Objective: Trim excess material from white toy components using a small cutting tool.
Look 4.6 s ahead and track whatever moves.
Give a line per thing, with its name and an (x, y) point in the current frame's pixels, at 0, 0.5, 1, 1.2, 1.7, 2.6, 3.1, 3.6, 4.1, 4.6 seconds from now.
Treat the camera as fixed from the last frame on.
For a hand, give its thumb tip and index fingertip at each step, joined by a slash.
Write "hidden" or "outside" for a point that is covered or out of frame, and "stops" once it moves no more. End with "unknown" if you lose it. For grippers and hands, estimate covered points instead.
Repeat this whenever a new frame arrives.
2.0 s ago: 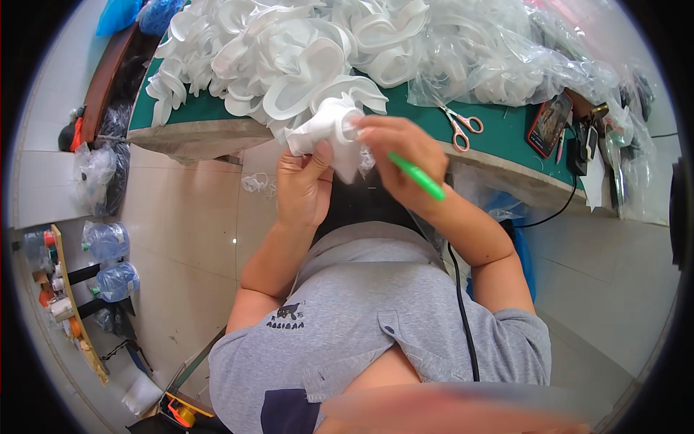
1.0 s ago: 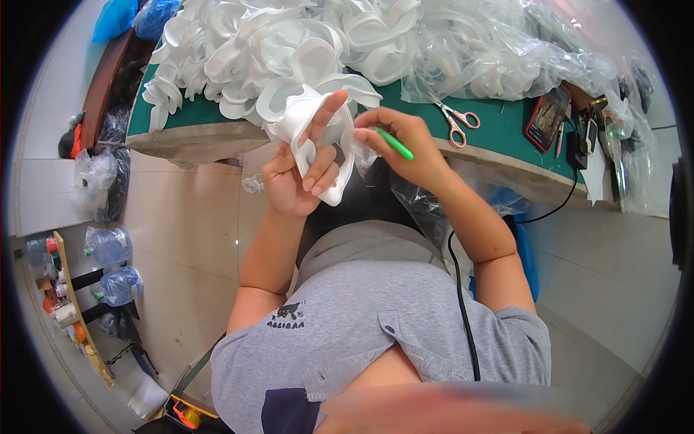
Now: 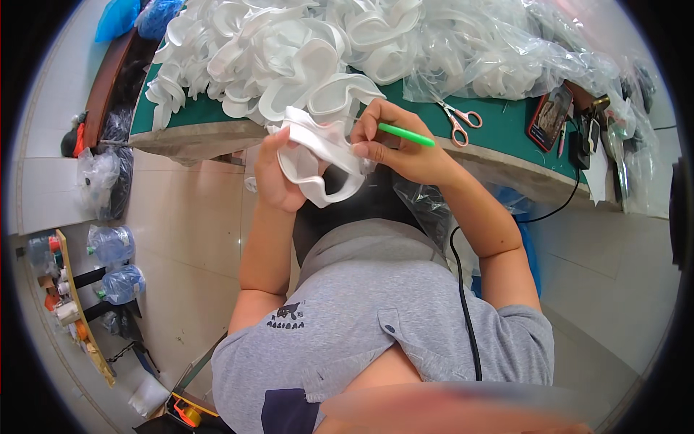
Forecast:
green-handled pick tool: (401, 133) (402, 99) (424, 126) (411, 148) (474, 112) (465, 145) (457, 161) (446, 162) (443, 166) (450, 160)
pink-handled scissors: (457, 118) (457, 118) (457, 118) (457, 118) (456, 120) (455, 121) (437, 157) (424, 156) stops
white goggle frame: (322, 158) (354, 179) (345, 168) (341, 151) (392, 90) (351, 152) (359, 149) (366, 149) stops
left hand: (281, 126)/(310, 114) (366, 203)/(372, 168) (365, 166)/(366, 116) (337, 136)/(346, 101) (256, 116)/(291, 96) (346, 138)/(352, 130) (349, 130)/(360, 124) (360, 133)/(371, 127) stops
right hand: (356, 152)/(370, 137) (373, 82)/(388, 82) (380, 112)/(399, 115) (363, 147)/(387, 138) (433, 94)/(449, 93) (466, 141)/(466, 117) (447, 172)/(440, 154) (437, 173)/(429, 153) (433, 173)/(425, 156) (445, 169)/(435, 151)

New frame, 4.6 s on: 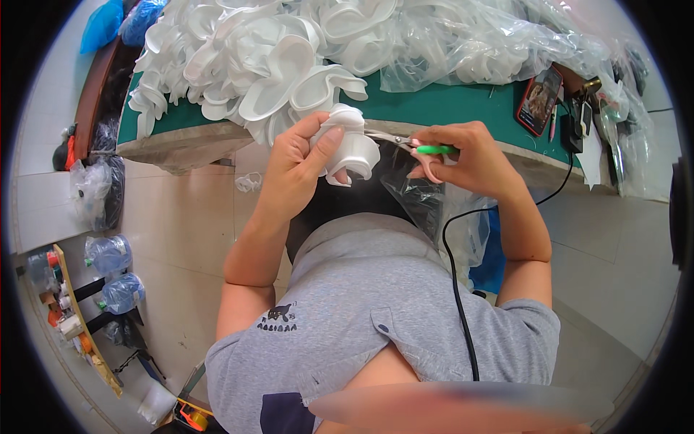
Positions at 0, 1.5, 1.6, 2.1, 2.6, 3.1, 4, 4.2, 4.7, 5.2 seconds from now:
green-handled pick tool: (435, 150) (451, 105) (452, 107) (454, 113) (458, 162) (452, 162) (455, 156) (470, 110) (388, 148) (422, 138)
pink-handled scissors: (411, 146) (441, 103) (441, 105) (441, 112) (429, 154) (424, 152) (429, 150) (453, 109) (472, 110) (472, 110)
white goggle frame: (348, 144) (360, 150) (356, 145) (358, 147) (358, 147) (358, 146) (361, 150) (362, 145) (359, 144) (381, 147)
left hand: (340, 129)/(354, 122) (345, 135)/(358, 129) (343, 129)/(357, 130) (350, 128)/(361, 133) (352, 131)/(363, 135) (353, 131)/(364, 132) (358, 136)/(368, 134) (358, 133)/(368, 132) (367, 139)/(367, 127) (357, 135)/(375, 122)
right hand: (430, 159)/(419, 141) (449, 113)/(451, 103) (456, 117)/(455, 98) (457, 125)/(453, 104) (447, 173)/(443, 152) (441, 173)/(437, 151) (445, 164)/(442, 143) (463, 123)/(460, 107) (381, 160)/(390, 151) (405, 154)/(406, 148)

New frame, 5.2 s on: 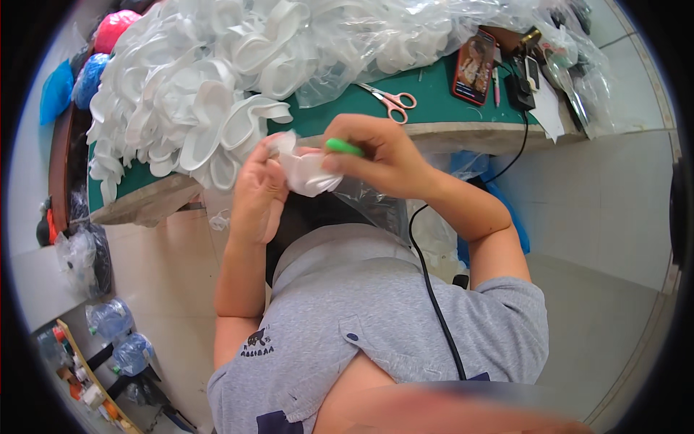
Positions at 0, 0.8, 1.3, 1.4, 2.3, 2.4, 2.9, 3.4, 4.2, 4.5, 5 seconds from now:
green-handled pick tool: (344, 146) (396, 123) (400, 156) (399, 156) (401, 157) (409, 147) (380, 118) (337, 171) (403, 104) (403, 122) (396, 169)
pink-handled scissors: (390, 102) (371, 116) (363, 154) (362, 155) (363, 160) (374, 149) (385, 98) (385, 98) (391, 101) (376, 113) (366, 174)
white goggle frame: (306, 166) (299, 169) (299, 170) (299, 170) (301, 176) (301, 176) (307, 160) (303, 171) (310, 167) (302, 178) (305, 180)
left hand: (277, 163)/(298, 143) (284, 157)/(297, 148) (287, 159)/(298, 149) (287, 158)/(298, 150) (294, 165)/(306, 158) (294, 163)/(306, 159) (300, 157)/(307, 143) (286, 157)/(297, 153) (301, 158)/(308, 147) (291, 157)/(301, 146) (292, 151)/(307, 143)
right hand: (330, 167)/(330, 160) (395, 128)/(387, 114) (390, 169)/(379, 148) (389, 170)/(378, 148) (393, 170)/(380, 150) (399, 159)/(387, 141) (372, 128)/(369, 117) (332, 185)/(335, 174) (404, 109)/(402, 93) (398, 125)/(392, 109) (393, 183)/(383, 165)

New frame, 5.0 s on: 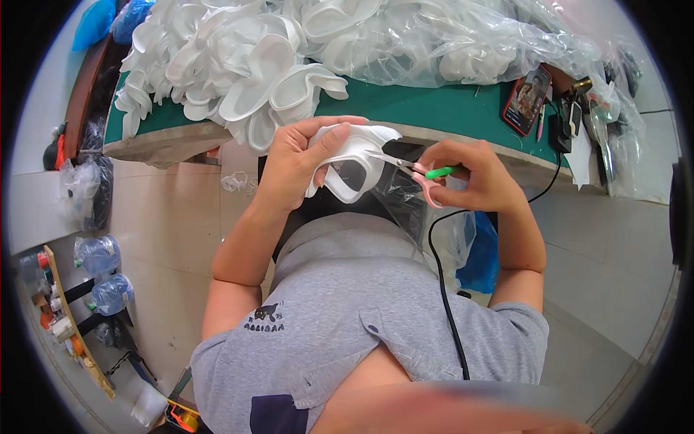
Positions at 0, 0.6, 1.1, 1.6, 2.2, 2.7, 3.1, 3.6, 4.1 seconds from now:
green-handled pick tool: (440, 173) (441, 167) (440, 168) (438, 173) (473, 133) (396, 145) (387, 132) (468, 122) (501, 95)
pink-handled scissors: (414, 170) (414, 168) (413, 168) (413, 175) (451, 130) (454, 106) stops
white goggle frame: (350, 161) (353, 167) (354, 169) (356, 176) (352, 166) (356, 148) (360, 145) (391, 128) (477, 92)
left hand: (347, 128)/(361, 124) (355, 139)/(367, 138) (357, 141)/(368, 139) (363, 150)/(374, 149) (355, 139)/(366, 140) (345, 139)/(345, 129) (341, 135)/(339, 130) (261, 107)/(270, 107) (227, 133)/(236, 132)
right hand: (433, 185)/(429, 165) (432, 189)/(426, 164) (430, 192)/(424, 163) (431, 193)/(421, 169) (463, 149)/(459, 134) (392, 168)/(387, 141) (364, 152)/(377, 146) (446, 131)/(442, 126) (510, 84)/(499, 90)

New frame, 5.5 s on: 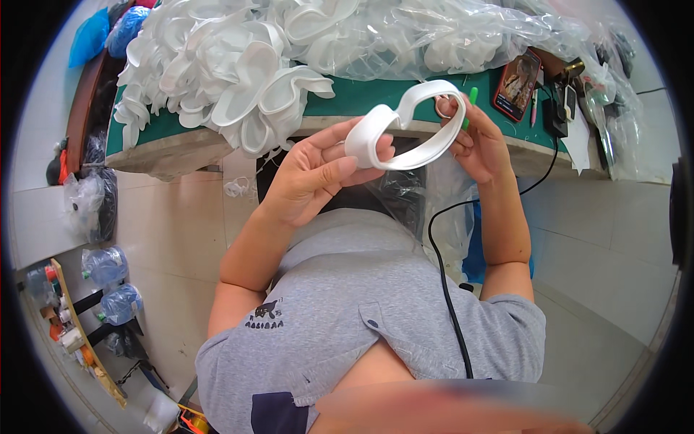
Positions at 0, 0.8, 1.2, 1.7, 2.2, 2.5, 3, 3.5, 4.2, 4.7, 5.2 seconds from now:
green-handled pick tool: (470, 110) (508, 128) (504, 170) (485, 173) (383, 126) (318, 62) (305, 117) (403, 73) (399, 165) (468, 123) (495, 97)
white goggle frame: (406, 127) (422, 138) (470, 166) hidden hidden hidden hidden hidden hidden hidden hidden
white goggle frame: (247, 82) (247, 82) (247, 82) (247, 82) (248, 82) (233, 95) (270, 122) (290, 127) (317, 122) (327, 104) (379, 134)
left hand: (348, 157)/(370, 122) (343, 153)/(356, 131) (265, 141)/(275, 123) (240, 144)/(237, 144) (228, 116)/(222, 109) (215, 119)/(219, 110) (251, 112)/(268, 104) (249, 128)/(287, 95) (304, 141)/(312, 115) (273, 149)/(271, 133) (333, 136)/(370, 152)
right hand: (466, 102)/(454, 98) (488, 128)/(476, 117) (495, 173)/(495, 167) (482, 179)/(483, 178) (371, 130)/(372, 122) (306, 77)/(305, 75) (305, 130)/(289, 122) (356, 76)/(341, 90) (351, 153)/(351, 142) (436, 80)/(440, 70) (443, 74)/(442, 59)

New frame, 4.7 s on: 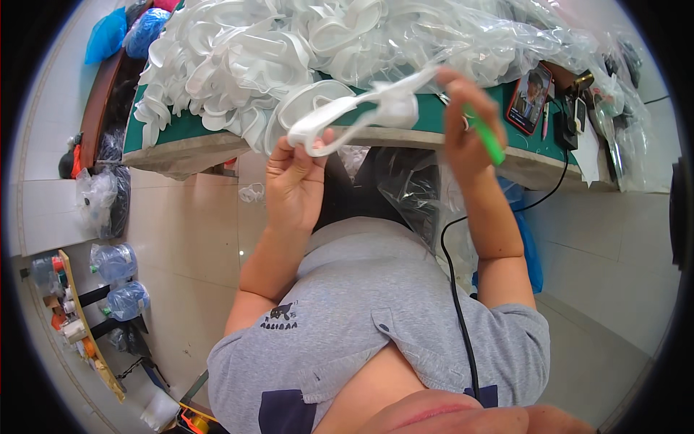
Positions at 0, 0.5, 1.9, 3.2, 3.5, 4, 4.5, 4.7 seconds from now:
green-handled pick tool: (484, 136) (509, 112) (412, 147) (479, 153) (506, 173) (508, 194) (489, 166) (439, 130)
white goggle frame: (352, 114) (401, 144) (339, 161) (394, 148) (420, 163) (475, 198) hidden hidden
white goggle frame: (312, 100) (312, 100) (312, 100) (312, 100) (312, 100) (312, 100) (320, 117) (322, 123)
left hand: (300, 154)/(298, 139) (357, 144)/(391, 161) (277, 175)/(295, 125) (302, 141)/(324, 123) (330, 152)/(343, 133) (286, 134)/(267, 120) (309, 131)/(298, 121) (316, 135)/(305, 123)
right hand: (455, 94)/(458, 86) (462, 90)/(461, 76) (403, 131)/(377, 141) (455, 147)/(442, 134) (479, 169)/(474, 158) (494, 192)/(491, 188) (459, 158)/(450, 155) (405, 116)/(396, 106)

